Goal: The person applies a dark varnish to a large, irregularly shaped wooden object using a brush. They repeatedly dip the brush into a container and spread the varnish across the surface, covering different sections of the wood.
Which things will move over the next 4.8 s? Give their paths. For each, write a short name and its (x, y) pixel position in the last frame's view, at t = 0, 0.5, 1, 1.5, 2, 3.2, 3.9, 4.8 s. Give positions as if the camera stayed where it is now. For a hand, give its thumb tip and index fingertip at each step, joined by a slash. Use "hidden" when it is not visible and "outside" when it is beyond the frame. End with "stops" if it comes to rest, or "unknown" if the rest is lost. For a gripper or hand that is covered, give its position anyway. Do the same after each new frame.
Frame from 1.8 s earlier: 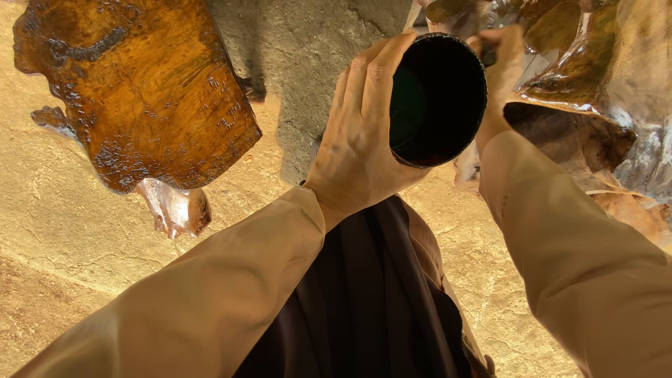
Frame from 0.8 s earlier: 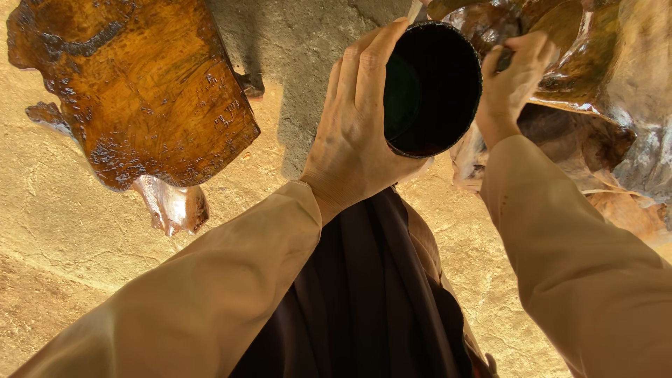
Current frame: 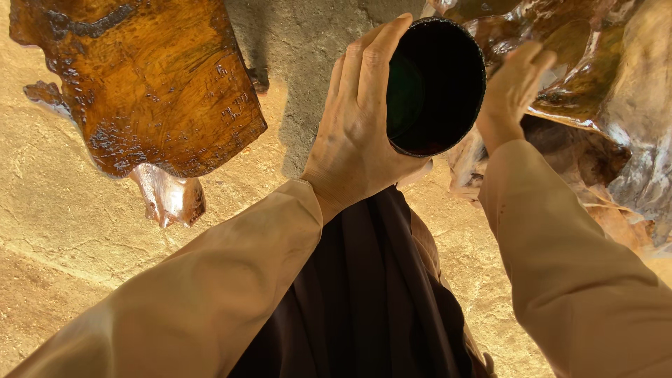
dark round varnish can: (428, 89) (408, 95) (406, 90) (416, 91) (417, 96) (442, 109) (477, 125) (612, 149)
paintbrush with dark handle: (498, 63) (490, 57) (485, 74) (480, 92) (475, 110) (497, 89) (511, 113) (557, 118)
left hand: (428, 150)/(404, 23) (413, 154)/(376, 39) (411, 148)/(373, 24) (420, 150)/(390, 28) (428, 156)/(393, 31) (440, 160)/(423, 45) (481, 166)/(468, 63) (570, 189)/(661, 76)
right hand: (506, 57)/(513, 54) (492, 58)/(515, 44) (488, 69)/(488, 66) (469, 93)/(477, 89) (474, 99)/(485, 97) (505, 97)/(512, 80) (513, 102)/(519, 106) (558, 112)/(566, 116)

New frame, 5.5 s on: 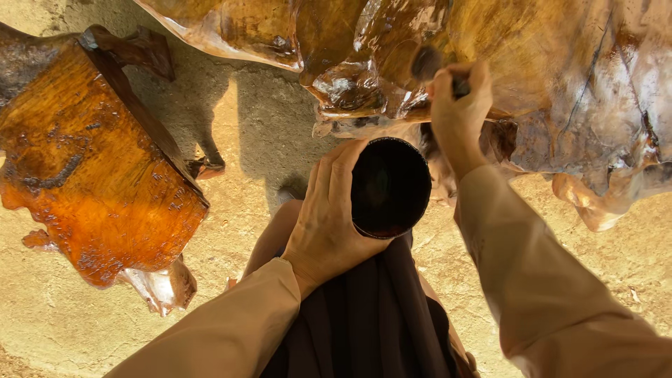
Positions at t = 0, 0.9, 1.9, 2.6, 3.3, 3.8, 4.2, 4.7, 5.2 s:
dark round varnish can: (386, 187) (375, 151) (352, 178) (275, 194) (232, 197) (227, 191) (227, 189) (228, 185) (219, 181)
paintbrush with dark handle: (441, 72) (434, 110) (428, 118) (362, 110) (361, 74) (373, 55) (374, 89) (357, 93) (336, 119)
left hand: (401, 223)/(363, 138) (393, 189)/(349, 100) (367, 213)/(328, 129) (307, 227)/(239, 152) (266, 229)/(190, 158) (264, 226)/(185, 152) (261, 220)/(186, 147) (263, 218)/(187, 145) (255, 214)/(179, 143)
right hand: (439, 78)/(445, 80) (439, 107)/(446, 107) (430, 121)/(436, 119) (360, 108)/(365, 95) (359, 71)/(367, 63) (369, 61)/(390, 51) (363, 79)/(367, 76) (355, 90)/(359, 86) (338, 120)/(342, 117)

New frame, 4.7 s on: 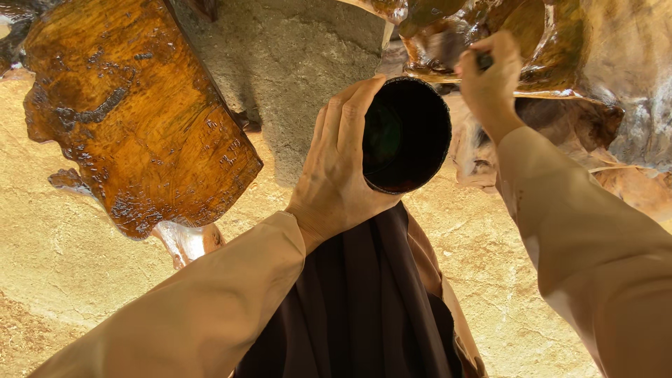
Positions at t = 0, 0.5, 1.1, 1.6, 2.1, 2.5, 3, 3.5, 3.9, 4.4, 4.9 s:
dark round varnish can: (401, 135) (384, 130) (359, 120) (347, 111) (347, 104) (339, 86) (327, 37) outside outside outside outside
paintbrush with dark handle: (469, 56) (436, 83) (439, 95) (440, 104) (420, 73) outside outside outside outside outside outside
left hand: (418, 180)/(380, 77) (406, 175)/(360, 75) (388, 163)/(327, 67) (379, 156)/(310, 58) (389, 154)/(312, 49) (364, 124)/(295, 35) (356, 82)/outside (361, 34)/outside (367, 17)/outside (350, 27)/outside (337, 35)/outside
right hand: (467, 52)/(474, 48) (437, 84)/(446, 81) (385, 112)/(385, 102) (444, 103)/(446, 95) (413, 75)/(413, 69) outside outside outside outside outside outside

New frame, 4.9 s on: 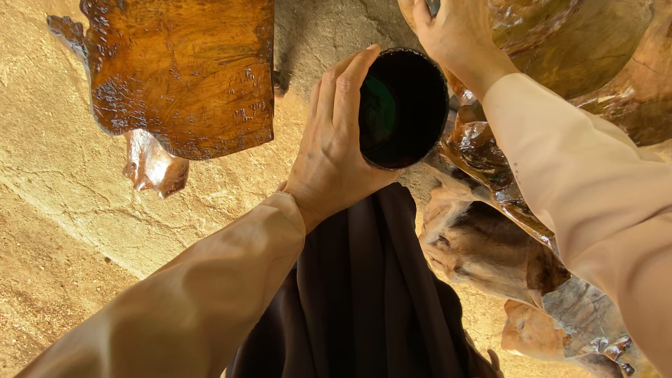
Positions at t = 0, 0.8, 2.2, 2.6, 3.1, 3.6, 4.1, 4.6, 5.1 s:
dark round varnish can: (398, 109) (400, 110) (403, 102) (402, 87) (422, 60) (402, 36) outside (409, 4) outside
paintbrush with dark handle: (433, 6) (430, 30) (464, 69) (435, 50) (467, 88) outside outside outside outside
left hand: (411, 149)/(372, 50) (416, 149)/(369, 57) (418, 140)/(374, 47) (413, 132)/(380, 27) (431, 105)/outside (418, 84)/outside (416, 52)/outside (418, 49)/outside (397, 37)/outside
right hand: (424, 5)/outside (435, 34)/(446, 27) (439, 106)/(447, 83) (422, 74)/(443, 61) (471, 91)/(477, 94) outside outside outside outside

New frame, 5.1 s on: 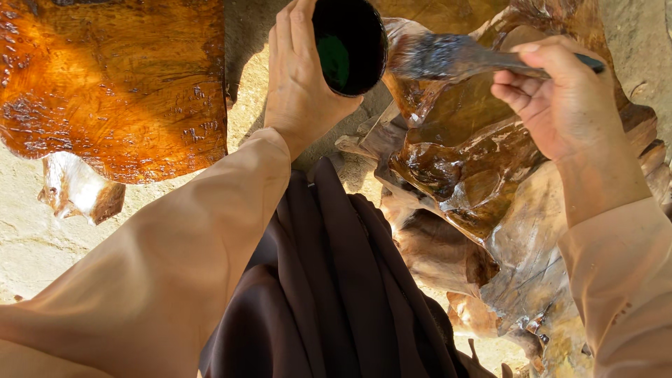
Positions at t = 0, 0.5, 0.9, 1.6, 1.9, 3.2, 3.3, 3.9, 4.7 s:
dark round varnish can: (344, 48) (313, 66) (322, 67) (321, 50) (306, 55) (313, 64) (314, 67) (311, 74) (309, 114)
paintbrush with dark handle: (488, 60) (372, 6) outside hidden hidden hidden outside outside hidden
left hand: (354, 82)/outside (330, 101)/(273, 13) (346, 98)/(282, 7) (348, 87)/outside (337, 89)/outside (346, 93)/(278, 1) (347, 99)/(278, 2) (340, 104)/(278, 13) (334, 145)/(282, 59)
right hand: (532, 52)/(528, 55) (374, 8)/(384, 3) outside outside outside unknown

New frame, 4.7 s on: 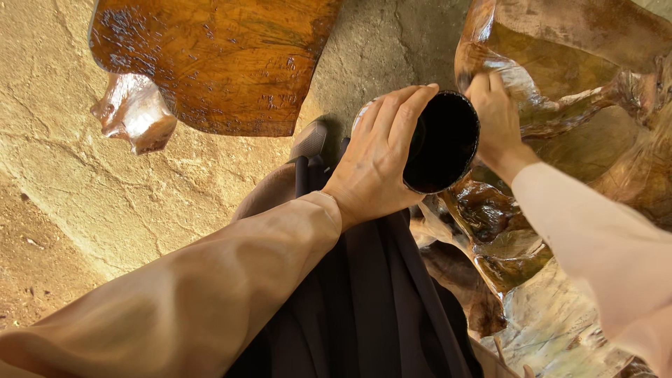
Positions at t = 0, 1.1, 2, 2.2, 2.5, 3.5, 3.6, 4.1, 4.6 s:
dark round varnish can: (426, 142) (433, 187) (454, 198) (460, 195) (460, 193) (468, 264) (468, 275) (449, 295) (441, 309)
paintbrush with dark handle: hidden hidden (527, 131) (500, 120) (544, 131) (474, 235) (499, 243) (482, 245) (490, 243)
left hand: (431, 177)/(431, 84) (429, 223)/(448, 141) (446, 232)/(478, 154) (450, 232)/(481, 150) (453, 228)/(480, 148) (448, 288)/(504, 233) (444, 297)/(506, 247) (429, 310)/(472, 270) (429, 321)/(458, 290)
right hand: (456, 96)/(472, 89) (434, 167)/(453, 150) (509, 96)/(509, 110) (496, 112)/(504, 127) (536, 114)/(543, 124) (471, 224)/(480, 231) (495, 240)/(499, 244) (476, 235)/(479, 240) (487, 230)/(489, 235)

